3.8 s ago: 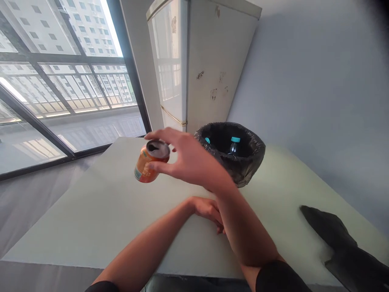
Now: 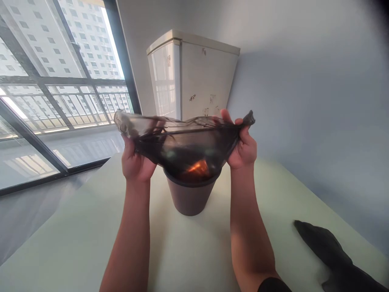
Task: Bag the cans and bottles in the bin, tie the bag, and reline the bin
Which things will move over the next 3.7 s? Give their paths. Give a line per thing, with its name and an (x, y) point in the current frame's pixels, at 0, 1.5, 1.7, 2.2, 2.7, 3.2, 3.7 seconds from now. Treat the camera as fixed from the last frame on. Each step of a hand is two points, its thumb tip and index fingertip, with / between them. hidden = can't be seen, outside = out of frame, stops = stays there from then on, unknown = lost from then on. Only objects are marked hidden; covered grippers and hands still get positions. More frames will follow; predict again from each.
black plastic trash bag: (190, 150) (195, 163) (197, 164) (200, 164) (197, 165) stops
left hand: (128, 128)/(150, 126) (189, 145)/(190, 140) (198, 144)/(194, 142) (194, 148)/(201, 151) (196, 142)/(193, 158) (185, 145)/(183, 141) (178, 150)/(177, 149)
right hand: (240, 117)/(216, 115) (191, 153)/(189, 140) (196, 129)/(197, 137) (197, 139)/(205, 129) (194, 157)/(199, 158) (202, 145)/(211, 157) (214, 140)/(220, 152)

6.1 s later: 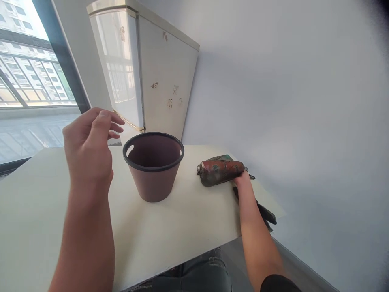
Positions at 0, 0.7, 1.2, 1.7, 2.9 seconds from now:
spare black plastic trash bag: (261, 213) (252, 211) (217, 176) (156, 126) (140, 170)
left hand: (111, 118)/(127, 123) (121, 123)/(132, 127) (185, 183)/(185, 163) (99, 128)/(105, 135) (122, 121)/(113, 115)
right hand: (230, 156)/(230, 161) (249, 205)/(252, 206) (221, 161)/(222, 167) (194, 129)/(199, 137) (163, 157)/(162, 132)

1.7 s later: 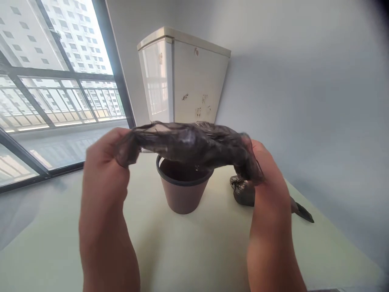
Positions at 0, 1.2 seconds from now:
spare black plastic trash bag: (191, 144) (174, 191)
left hand: (140, 143)/(144, 150) (158, 137)/(152, 132)
right hand: (229, 142)/(235, 151) (194, 172)/(194, 145)

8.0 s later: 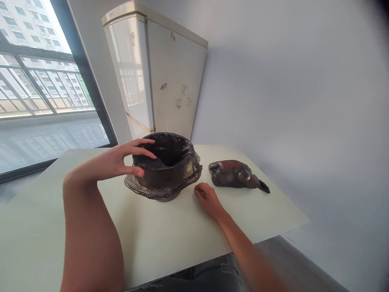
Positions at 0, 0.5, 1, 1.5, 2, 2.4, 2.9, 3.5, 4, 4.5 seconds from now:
small mauve plastic bin: (165, 169) (166, 167) (187, 155) (215, 145) (218, 146) stops
black plastic trash bag: (234, 175) (234, 175) (234, 175) (234, 175) (234, 175) (234, 175) (235, 176) (188, 181) (170, 166) (167, 163)
spare black plastic trash bag: (167, 165) (166, 163) (191, 147) (221, 136) stops
left hand: (149, 170)/(154, 157) (150, 166)/(149, 167) (186, 148)/(187, 147) (216, 137)/(216, 136) (196, 141)/(194, 141) (161, 170)/(155, 182) (171, 192)/(157, 195) (166, 178)/(162, 188) (162, 171)/(162, 164) (173, 177)/(175, 174)
right hand: (196, 190)/(195, 192) (196, 190)/(195, 193) (195, 191)/(195, 195) (195, 192)/(195, 195) (198, 188)/(200, 193) (245, 176)/(243, 184) (246, 169)/(245, 169) (202, 176)/(203, 178) (181, 176)/(179, 174) (183, 174)/(182, 171)

